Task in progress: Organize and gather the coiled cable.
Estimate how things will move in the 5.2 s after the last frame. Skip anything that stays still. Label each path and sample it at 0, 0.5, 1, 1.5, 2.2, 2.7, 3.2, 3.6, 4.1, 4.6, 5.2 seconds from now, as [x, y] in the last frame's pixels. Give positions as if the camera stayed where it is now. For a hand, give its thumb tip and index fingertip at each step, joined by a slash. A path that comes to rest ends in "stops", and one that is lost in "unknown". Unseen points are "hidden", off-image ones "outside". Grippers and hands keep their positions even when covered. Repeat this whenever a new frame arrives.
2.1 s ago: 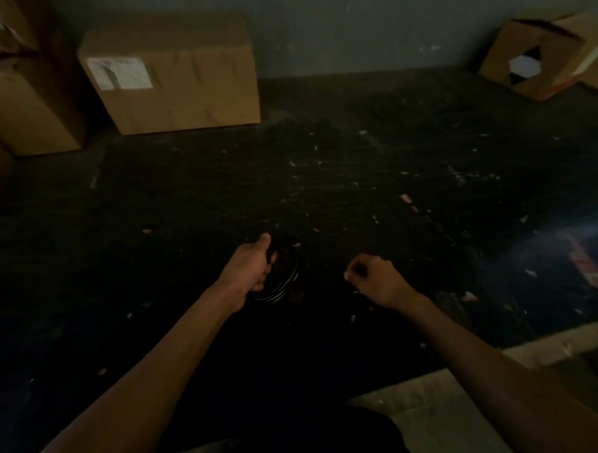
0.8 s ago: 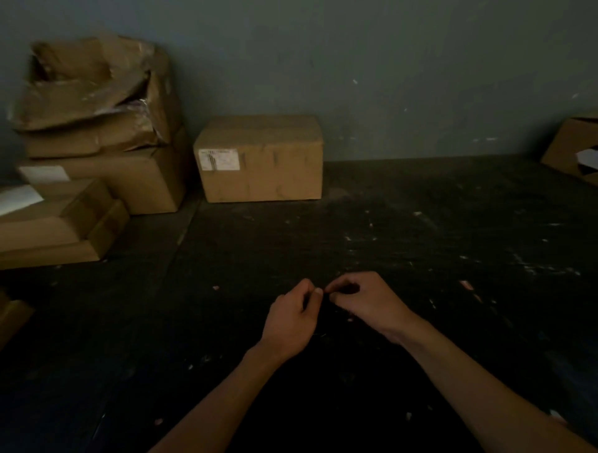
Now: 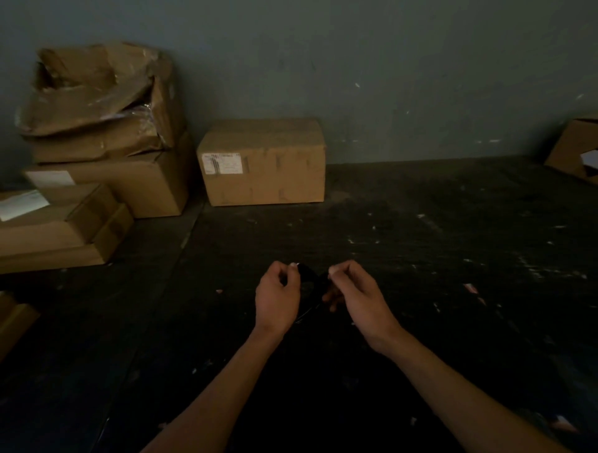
coiled black cable: [309, 297] [311, 293] [314, 286] [319, 291] [312, 299] [313, 304] [317, 303] [322, 306] [328, 269] [333, 290] [354, 325]
black binder clip: [305, 272] [311, 269] [311, 265] [312, 262] [312, 267] [311, 273] [317, 268] [327, 272] [362, 256] [365, 292] [370, 341]
left hand: [292, 262]/[298, 275] [296, 263]/[298, 273] [293, 255]/[297, 265] [302, 270]/[305, 277] [301, 276]/[307, 278] [301, 282]/[305, 281] [311, 281]/[317, 282] [314, 277]/[320, 282] [312, 273]/[315, 262] [314, 273]/[325, 280] [343, 297]/[351, 314]
right hand: [329, 267]/[327, 277] [323, 285]/[317, 272] [301, 293]/[300, 298] [313, 288]/[306, 283] [316, 294]/[309, 289] [318, 291]/[314, 279] [323, 278]/[320, 272] [326, 277]/[323, 255] [360, 260]/[357, 251] [365, 298]/[360, 290] [430, 357]/[429, 346]

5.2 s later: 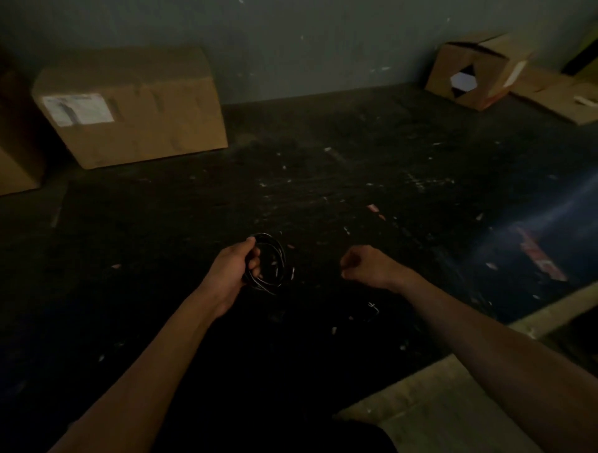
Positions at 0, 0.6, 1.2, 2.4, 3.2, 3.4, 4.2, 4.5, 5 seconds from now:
coiled black cable: [268, 263] [261, 281] [245, 263] [221, 250] [233, 258] [234, 255] [225, 266] [226, 272] [230, 277]
black binder clip: [286, 274] [272, 294] [261, 265] hidden hidden hidden hidden hidden hidden
black binder clip: hidden [334, 277] [246, 238] [227, 237] [221, 237] [219, 236] [216, 243] [224, 250] [232, 256]
left hand: [253, 239]/[263, 253] [252, 256]/[264, 270] [231, 234]/[242, 248] [215, 229]/[224, 230] [231, 247]/[242, 259] [233, 248]/[236, 263] [220, 258]/[225, 255] [228, 264]/[233, 262] [229, 273]/[236, 271]
right hand: [342, 274]/[341, 265] [326, 288]/[321, 277] [239, 248]/[245, 230] [224, 258]/[223, 255] [236, 258]/[229, 258] [238, 255]/[228, 251] [232, 252]/[228, 244] [230, 260]/[221, 247] [231, 259]/[227, 247]

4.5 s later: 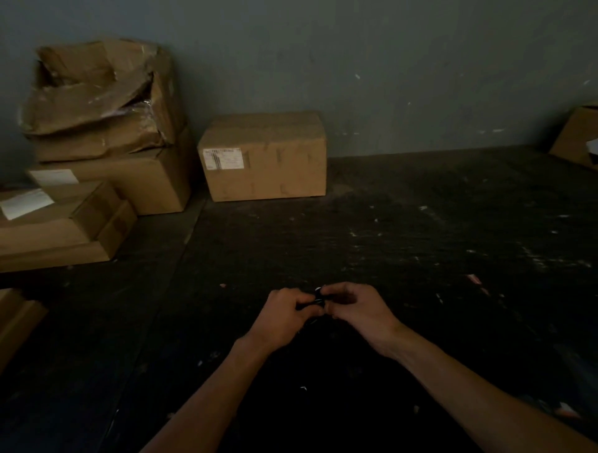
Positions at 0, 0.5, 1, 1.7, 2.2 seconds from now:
black binder clip: [320, 294] [327, 302] [335, 288] [349, 303] [347, 309]
left hand: [320, 308]/[325, 307] [322, 317]/[327, 316] [319, 299]/[322, 276] [303, 309]/[299, 296] [308, 304]/[302, 292]
right hand: [324, 305]/[318, 291] [325, 304]/[325, 292] [336, 283]/[334, 281] [356, 307]/[343, 299] [346, 314]/[340, 304]

